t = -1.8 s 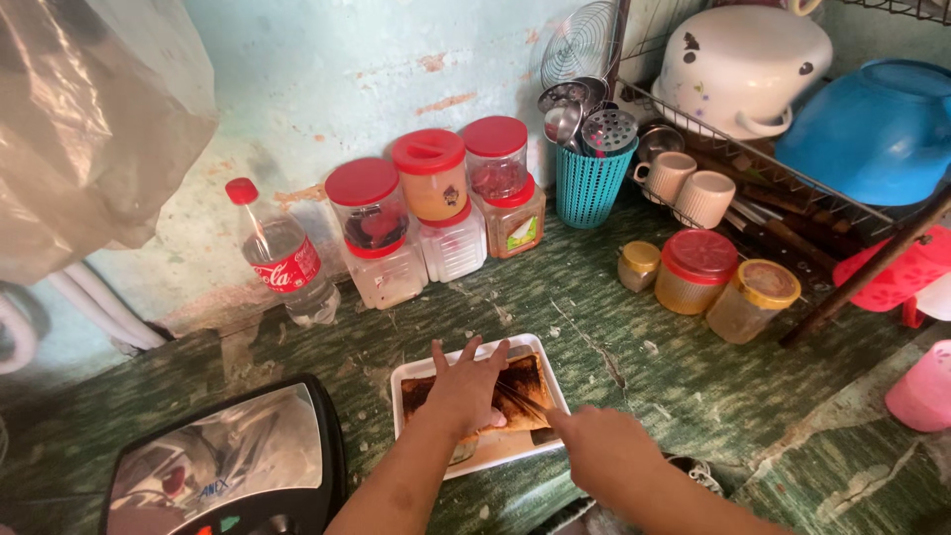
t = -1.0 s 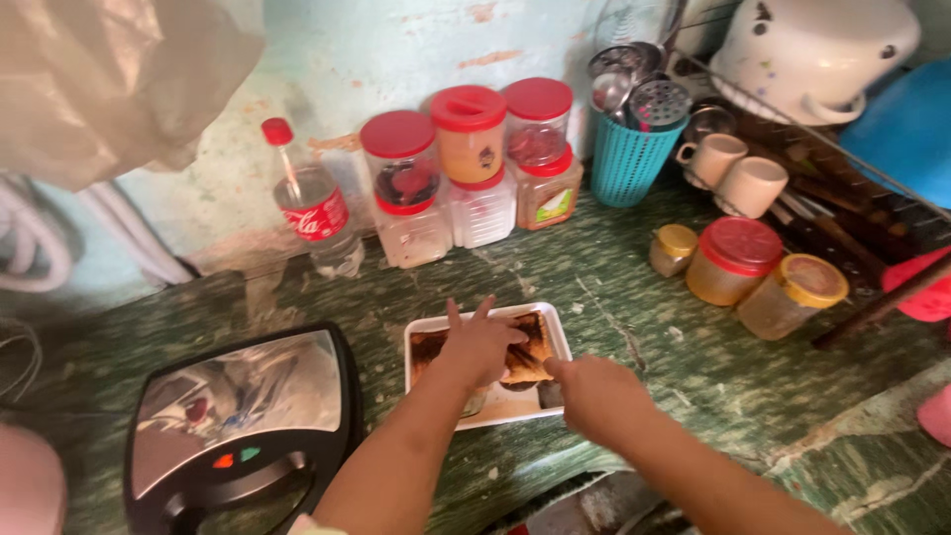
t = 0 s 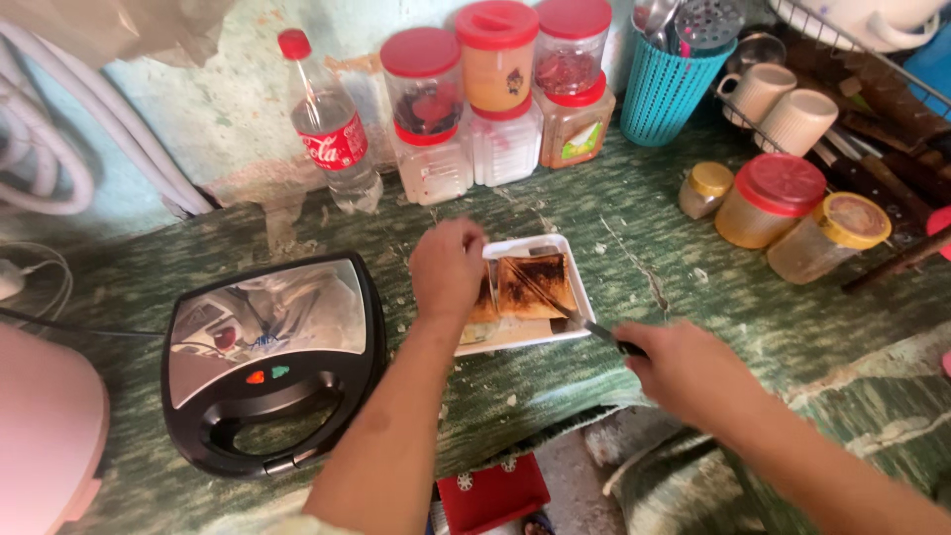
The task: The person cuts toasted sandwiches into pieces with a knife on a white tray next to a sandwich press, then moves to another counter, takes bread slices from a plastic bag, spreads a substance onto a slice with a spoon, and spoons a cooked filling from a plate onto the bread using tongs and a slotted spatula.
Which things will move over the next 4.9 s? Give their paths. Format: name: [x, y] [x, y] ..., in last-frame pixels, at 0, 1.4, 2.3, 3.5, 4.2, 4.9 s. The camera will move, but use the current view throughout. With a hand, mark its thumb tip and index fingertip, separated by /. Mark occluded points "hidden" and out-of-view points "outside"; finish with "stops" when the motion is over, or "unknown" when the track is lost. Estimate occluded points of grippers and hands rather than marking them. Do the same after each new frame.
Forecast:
black-handled knife: [585, 324] [542, 297] [554, 303] [551, 308] [549, 301] [540, 304]
toasted sandwich: [533, 285] [533, 285] [533, 285] [533, 285] [533, 285] [544, 303]
left hand: [481, 239]/[480, 236] [526, 319]/[506, 299] [514, 274]/[517, 277] [523, 277]/[524, 280] [505, 265]/[505, 251] [509, 278]/[495, 258]
right hand: [629, 364]/[620, 338] [565, 345]/[560, 317] [575, 330]/[567, 306] [571, 343]/[563, 315] [576, 353]/[558, 313] [572, 361]/[554, 321]

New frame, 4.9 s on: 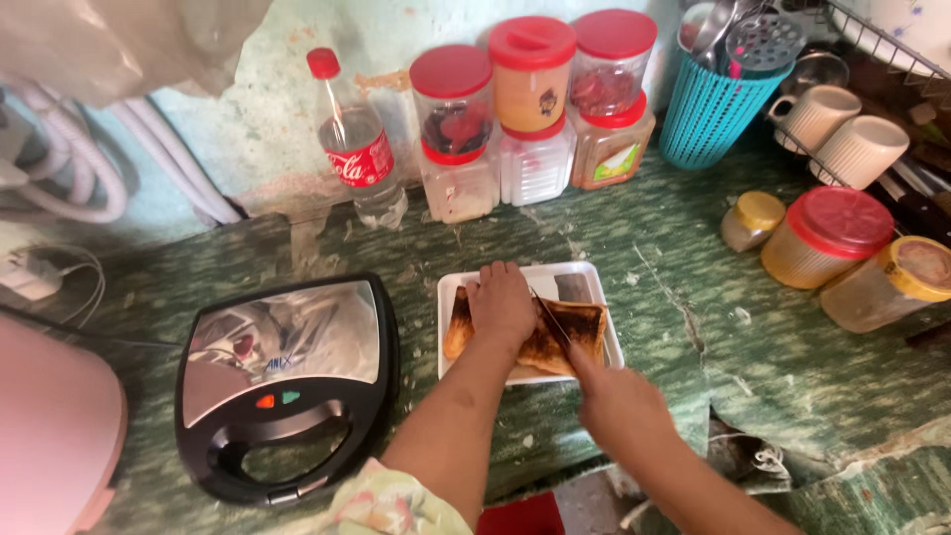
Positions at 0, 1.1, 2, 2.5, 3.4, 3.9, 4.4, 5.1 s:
black-handled knife: [562, 331] [611, 327] [602, 351] [605, 342] [602, 339] [620, 357] [617, 362] [645, 346]
toasted sandwich: [566, 333] [563, 318] [561, 299] [557, 293] [560, 306] [563, 313] [557, 316] [562, 323]
left hand: [529, 300]/[515, 278] [528, 273]/[524, 269] [560, 346]/[568, 304] [554, 347]/[561, 306] [554, 334]/[522, 321] [569, 319]/[522, 314] [553, 330]/[513, 312] [553, 332]/[534, 317]
right hand: [594, 395]/[575, 350] [625, 377]/[629, 339] [668, 406]/[613, 362] [680, 379]/[615, 347] [622, 362]/[611, 337] [647, 392]/[631, 368] [647, 390]/[634, 368] [663, 380]/[656, 347]

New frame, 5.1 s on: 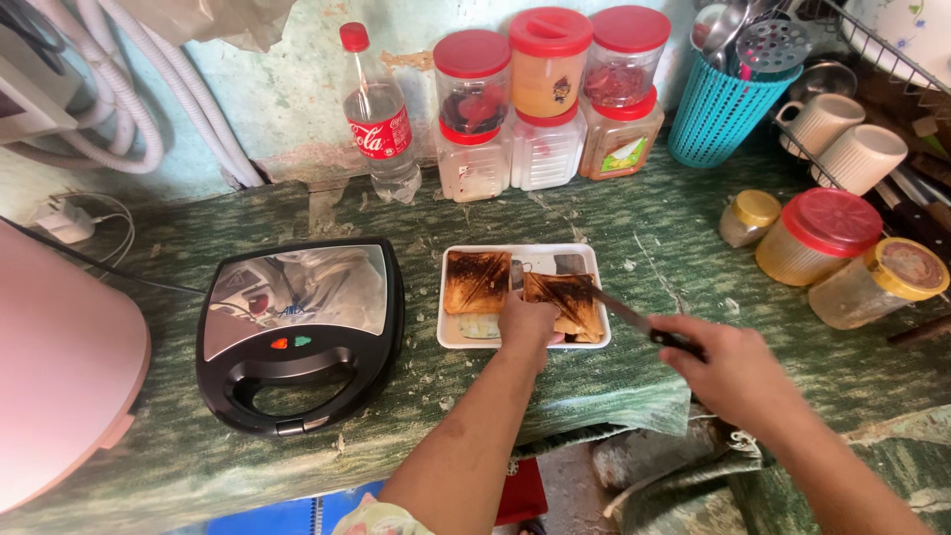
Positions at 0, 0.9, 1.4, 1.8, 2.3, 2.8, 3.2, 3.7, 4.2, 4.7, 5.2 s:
black-handled knife: [639, 322] [590, 333] [616, 354] [641, 331] [651, 348] [600, 325] [597, 329] [572, 337] [547, 360] [567, 343] [585, 351]
toasted sandwich: [563, 303] [562, 305] [562, 300] [558, 282] [575, 277] [547, 287] [559, 288] [563, 293] [557, 300] [559, 296] [551, 290]
left hand: [554, 309]/[537, 296] [534, 301]/[546, 303] [537, 297]/[553, 298] [542, 326]/[549, 275] [552, 272]/[551, 258] [544, 273]/[532, 266] [558, 286]/[548, 273] [560, 294]/[556, 278] [550, 292]/[541, 277] [543, 285]/[531, 270] [546, 314]/[503, 276]
right hand: [653, 354]/[649, 325] [599, 381]/[606, 349] [612, 402]/[633, 365] [638, 374]/[654, 340] [650, 402]/[669, 370] [610, 371]/[619, 335] [609, 362]/[611, 330] [582, 378]/[581, 352] [553, 383]/[551, 358] [586, 394]/[573, 350] [595, 373]/[589, 348]

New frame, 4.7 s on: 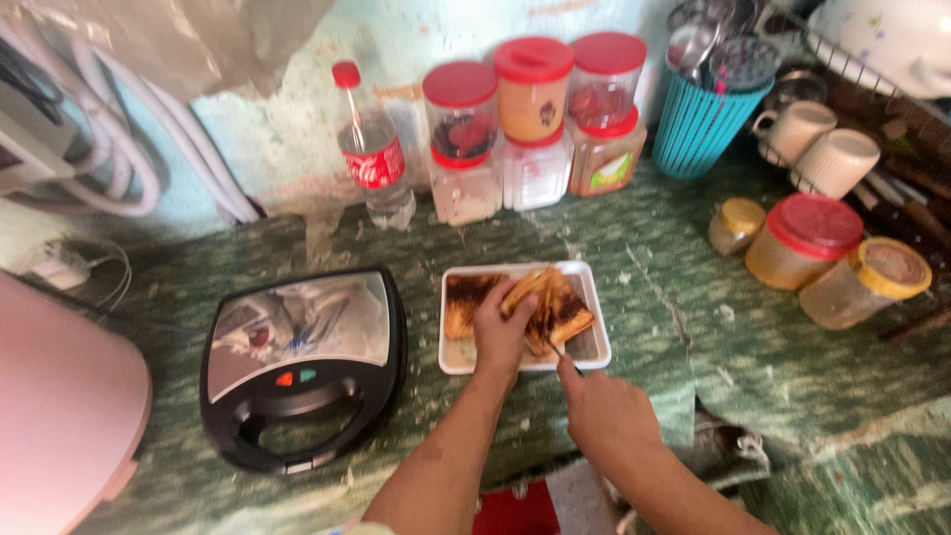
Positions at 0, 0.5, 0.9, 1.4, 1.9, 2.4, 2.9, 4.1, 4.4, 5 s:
black-handled knife: [562, 354] [580, 361] [572, 359] [604, 334] [695, 327] [696, 322] [543, 312] [565, 307] [554, 305] [543, 316]
toasted sandwich: [551, 308] [544, 303] [542, 305] [535, 337] [561, 312] [582, 320] [577, 310] stops
toasted sandwich: [470, 303] [470, 303] [470, 303] [470, 303] [470, 303] [470, 303] [470, 303] [503, 307] [502, 292] [494, 305]
left hand: [535, 298]/[522, 284] [540, 326]/[496, 291] [533, 319]/[487, 289] [541, 342]/[499, 312] [559, 300]/[562, 274] [604, 303]/[623, 280] [473, 334]/[472, 294] [516, 309]/[508, 285] [519, 303]/[509, 283] [513, 310]/[503, 291]
right hand: [583, 403]/[569, 361] [591, 382]/[584, 357] [610, 416]/[575, 366] [620, 363]/[612, 331] [700, 363]/[707, 334] [702, 361]/[708, 333] [557, 350]/[559, 319] [574, 350]/[581, 317] [562, 346]/[570, 309] [560, 362]/[558, 323]

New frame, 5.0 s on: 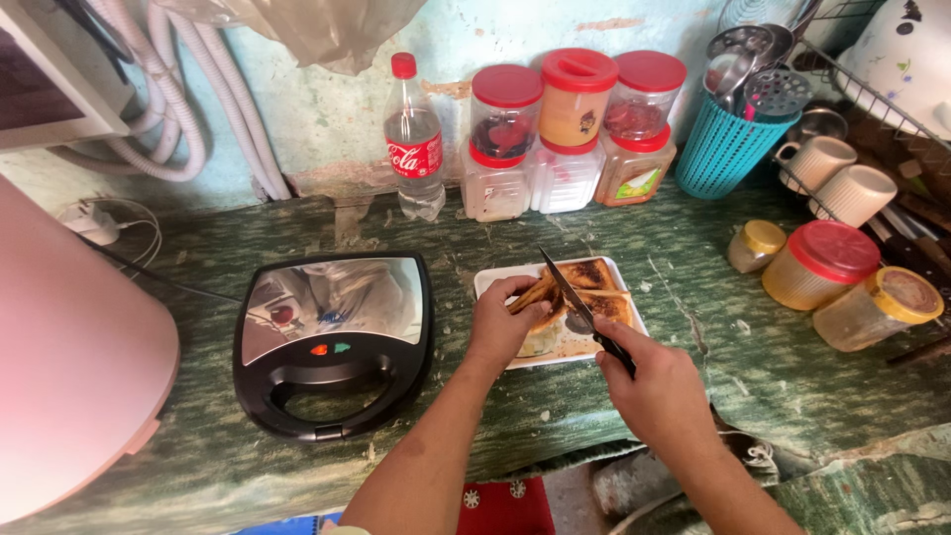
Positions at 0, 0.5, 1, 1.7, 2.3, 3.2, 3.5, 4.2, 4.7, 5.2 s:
black-handled knife: [584, 311] [571, 318] [565, 314] [600, 332] [545, 319] [543, 330] [532, 319] [552, 322] [556, 328] [595, 339]
toasted sandwich: [535, 297] [524, 304] [529, 307] [534, 312] [531, 319] [531, 319] [531, 319] [524, 328] [527, 321] [524, 319]
left hand: [545, 305]/[535, 286] [538, 308]/[527, 290] [539, 314]/[533, 298] [515, 306]/[510, 304] [528, 345]/[514, 314] [526, 348]/[515, 316] [528, 349]/[514, 313] [509, 333]/[537, 273] [509, 336]/[533, 267] [505, 309]/[488, 288]
right hand: [599, 355]/[598, 319] [589, 368]/[590, 334] [582, 362]/[579, 325] [611, 375]/[616, 341] [569, 351]/[559, 325] [562, 364]/[550, 331] [563, 366]/[551, 330] [566, 355]/[550, 327] [573, 370]/[561, 337] [605, 374]/[612, 344]

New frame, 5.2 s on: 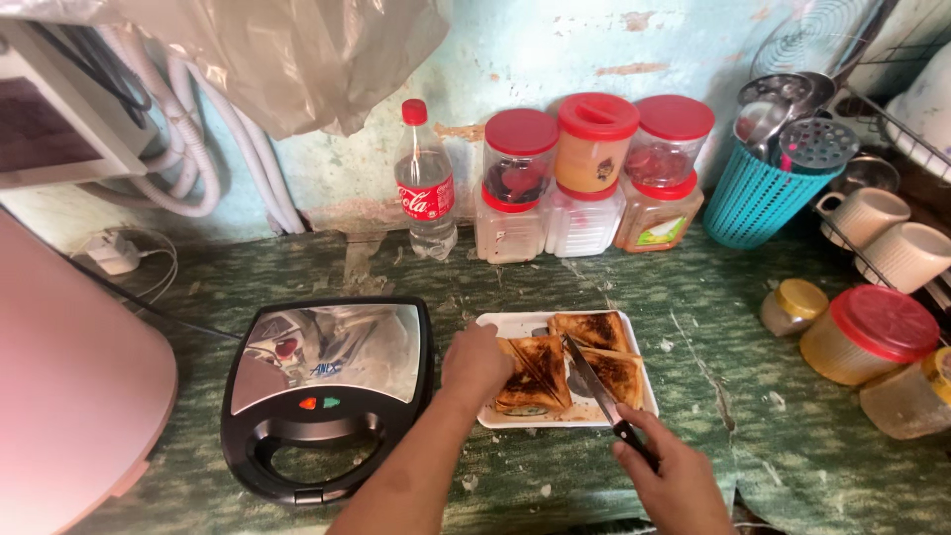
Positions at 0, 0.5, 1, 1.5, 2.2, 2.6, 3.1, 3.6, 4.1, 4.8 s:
black-handled knife: [606, 401] [586, 387] [593, 392] [586, 380] [573, 390] [575, 399] [574, 406] [580, 391] [586, 394] [578, 430]
toasted sandwich: [530, 373] [526, 377] [525, 375] [541, 374] [559, 380] [561, 379] [562, 391] [550, 382] [556, 380] [567, 382]
left hand: [510, 362]/[493, 337] [519, 368]/[491, 324] [525, 370]/[493, 314] [544, 353]/[540, 329] [544, 375]/[534, 336] [544, 387]/[542, 346] [549, 392]/[541, 335] [549, 360]/[548, 304] [556, 369]/[547, 340] [555, 371]/[557, 347]
right hand: [616, 443]/[626, 407] [602, 435]/[606, 397] [606, 439]/[611, 405] [588, 426]/[598, 379] [600, 471]/[590, 409] [599, 476]/[589, 414] [588, 480]/[586, 424] [586, 449]/[596, 398] [590, 457]/[603, 403] [575, 469]/[579, 421]

